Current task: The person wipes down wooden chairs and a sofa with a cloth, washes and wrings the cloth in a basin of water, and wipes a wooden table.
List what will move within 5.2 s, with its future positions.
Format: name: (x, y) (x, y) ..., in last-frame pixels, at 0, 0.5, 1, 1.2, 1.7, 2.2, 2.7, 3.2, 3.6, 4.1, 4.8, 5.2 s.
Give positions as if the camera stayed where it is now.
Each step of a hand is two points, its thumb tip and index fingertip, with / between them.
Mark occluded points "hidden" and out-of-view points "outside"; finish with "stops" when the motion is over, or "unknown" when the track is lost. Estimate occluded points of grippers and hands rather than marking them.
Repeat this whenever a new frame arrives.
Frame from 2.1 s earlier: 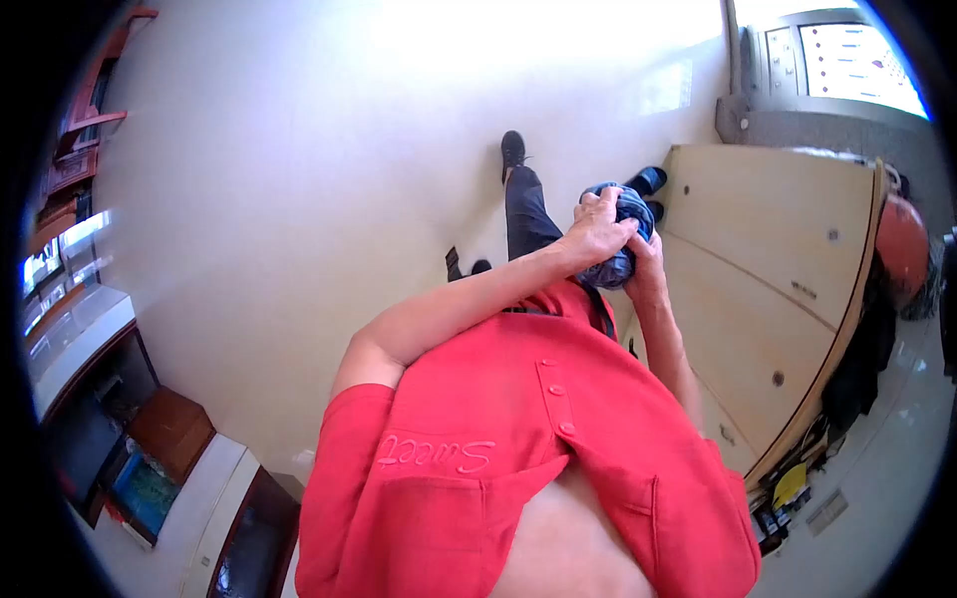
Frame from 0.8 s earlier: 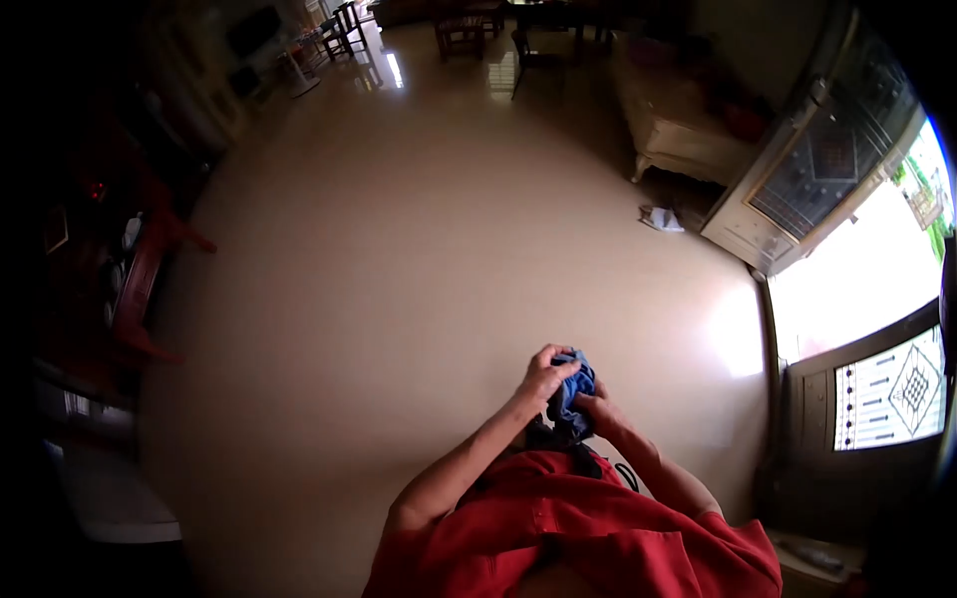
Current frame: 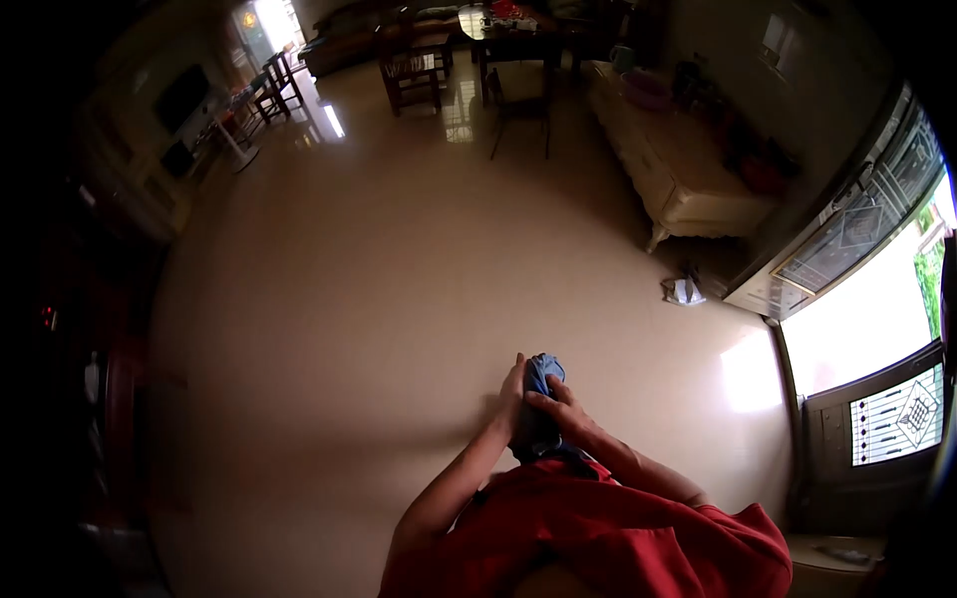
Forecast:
blue cloth: (541, 392) (454, 210) (444, 130) (437, 109) (407, 85) (394, 63) (379, 52) (397, 48) (415, 51) (424, 50) (368, 44) (350, 42)
left hand: (519, 356)/(548, 367) (436, 186)/(447, 196) (440, 111)/(447, 119) (438, 97)/(442, 105) (402, 85)/(406, 92) (393, 58)/(397, 65) (376, 52)/(382, 55) (401, 48)/(404, 47) (423, 61)/(425, 60) (425, 51)/(429, 53) (363, 45)/(368, 47) (343, 40)/(347, 40)
right hand: (531, 399)/(549, 380) (454, 199)/(448, 206) (448, 121)/(436, 128) (437, 95)/(431, 103) (402, 74)/(402, 76) (398, 52)/(391, 59) (378, 46)/(378, 49) (397, 44)/(399, 46) (417, 37)/(420, 40) (424, 44)/(426, 46) (375, 38)/(369, 40) (360, 39)/(354, 40)

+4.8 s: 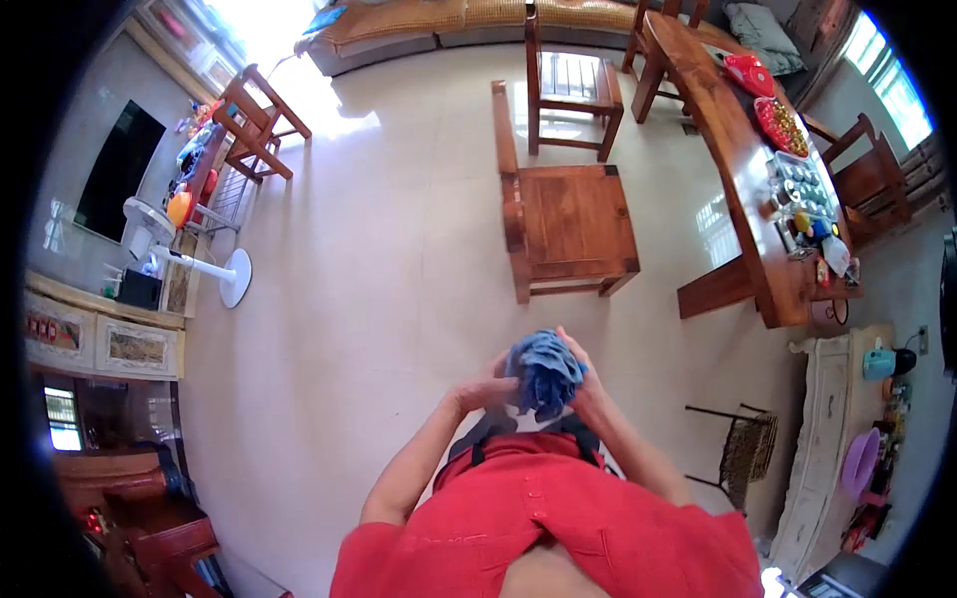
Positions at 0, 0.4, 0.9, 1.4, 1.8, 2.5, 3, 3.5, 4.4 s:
blue cloth: (543, 372) (439, 287) (518, 363) (646, 558) (704, 593) (790, 574) (846, 524) (876, 477) (860, 450)
left hand: (521, 383)/(533, 352) (396, 251)/(418, 248) (516, 322)/(535, 334) (673, 553)/(665, 564) (721, 579)/(716, 581) (797, 564)/(798, 563) (850, 507)/(851, 505) (876, 468)/(876, 465) (866, 450)/(862, 441)
right hand: (566, 326)/(541, 336) (481, 261)/(455, 274) (558, 385)/(538, 372) (643, 565)/(652, 554) outside (792, 584)/(791, 579) (848, 536)/(849, 533) (881, 485)/(880, 485) (855, 454)/(856, 453)

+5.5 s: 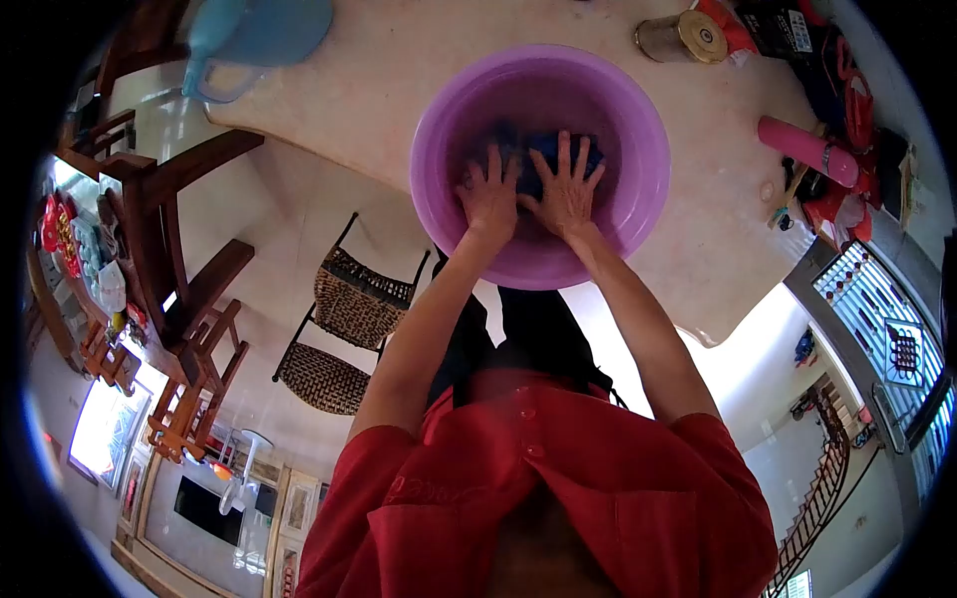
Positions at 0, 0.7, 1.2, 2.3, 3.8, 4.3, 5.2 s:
blue cloth: (538, 161) (508, 167) (521, 178) (506, 152) (530, 198) (554, 204) (533, 194)
left hand: (510, 195)/(506, 155) (494, 128)/(517, 137) (504, 174)/(488, 163) (507, 153)/(523, 156) (498, 139)/(545, 154) (554, 200)/(567, 202) (526, 188)/(553, 182)
right hand: (525, 194)/(536, 150) (461, 217)/(472, 173) (539, 173)/(557, 140) (480, 188)/(492, 180) (537, 283)/(517, 251) (532, 125)/(524, 118) (565, 171)/(543, 171)

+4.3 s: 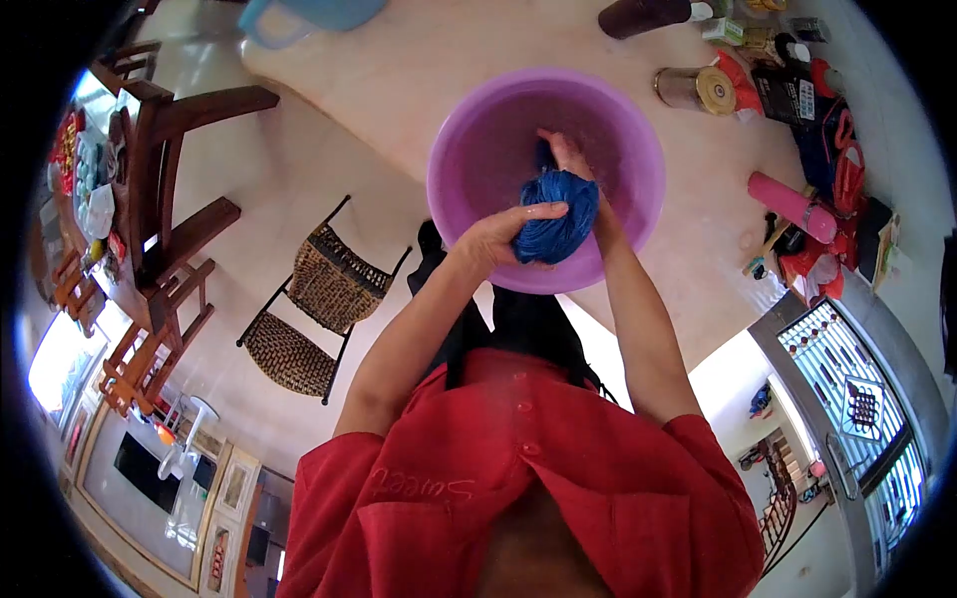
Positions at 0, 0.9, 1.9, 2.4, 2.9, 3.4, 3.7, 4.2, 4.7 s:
blue cloth: (555, 214) (538, 201) (542, 213) (555, 242) (554, 225) (556, 224) (545, 204) (474, 266) (352, 451)
left hand: (560, 207)/(568, 213) (537, 192)/(561, 192) (554, 210)/(562, 228) (545, 214)/(587, 235) (577, 238)/(564, 246) (580, 235)/(563, 232) (572, 227)/(547, 218) (501, 309)/(456, 263) (348, 452)/(353, 436)
right hand: (549, 140)/(541, 132) (569, 187)/(548, 183) (535, 193)/(549, 142) (619, 207)/(578, 162) (532, 192)/(519, 187) (539, 188)/(536, 189) (538, 189)/(532, 166) (472, 246)/(470, 238) (348, 461)/(333, 450)

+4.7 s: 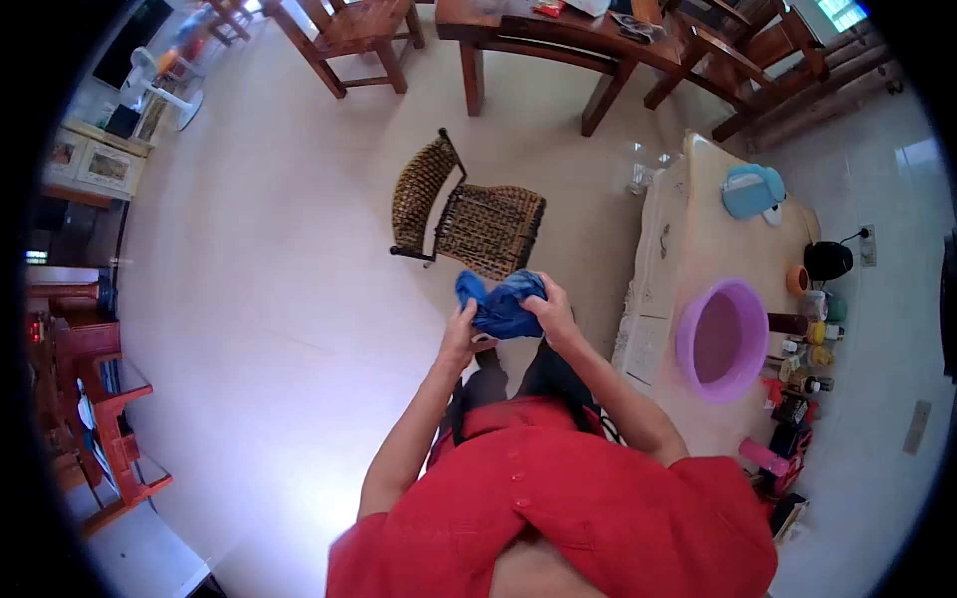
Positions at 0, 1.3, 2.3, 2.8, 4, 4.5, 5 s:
blue cloth: (501, 303) (298, 183) (386, 109) (446, 75) (556, 94) (540, 100) (552, 106)
small woven wicker chair: (468, 217) (465, 210) (477, 214) (473, 238) (530, 112) hidden hidden
left hand: (475, 299)/(481, 301) (287, 170)/(304, 176) (384, 99)/(394, 110) (450, 67)/(455, 81) (540, 90)/(545, 93) (538, 83)/(542, 88) (556, 111)/(555, 103)
right hand: (521, 301)/(518, 277) (376, 185)/(403, 183) (411, 194)/(431, 177) (398, 247)/(415, 239) (569, 92)/(568, 93) (551, 103)/(550, 108) (564, 108)/(557, 106)

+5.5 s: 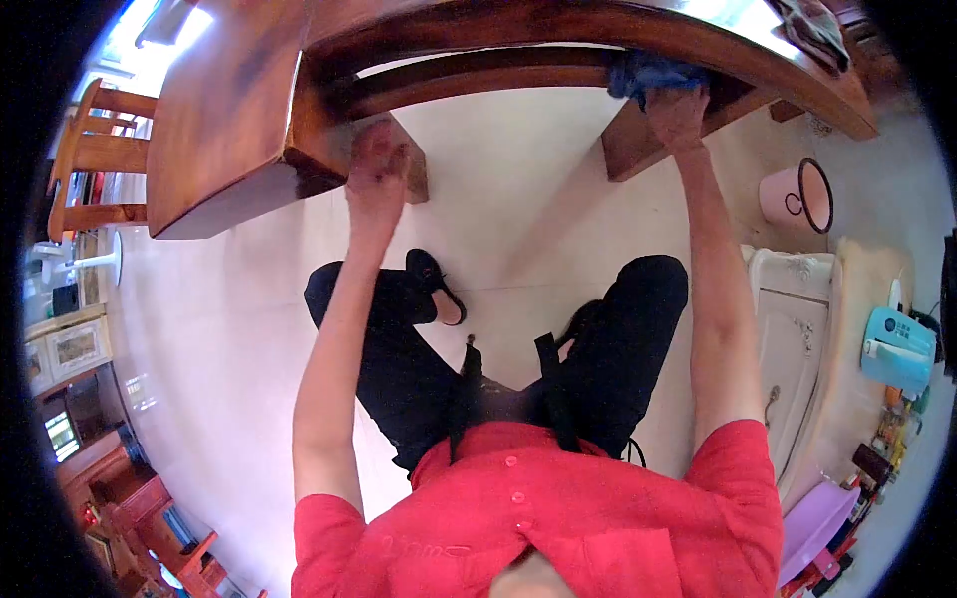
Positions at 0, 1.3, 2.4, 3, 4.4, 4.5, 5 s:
blue cloth: (652, 76) (633, 84) (665, 86) (654, 132) (663, 82) (737, 105) (578, 70)
left hand: (403, 151)/(391, 126) (365, 131)/(342, 93) (452, 102)/(447, 65) (548, 144)/(551, 86) (434, 175)/(416, 133) (448, 177)/(434, 137) (426, 193)/(408, 165)
right hand: (645, 86)/(661, 67) (651, 98)/(657, 82) (675, 77)/(678, 60) (661, 155)/(664, 153) (676, 116)/(677, 87) (758, 134)/(764, 110) (561, 84)/(561, 65)

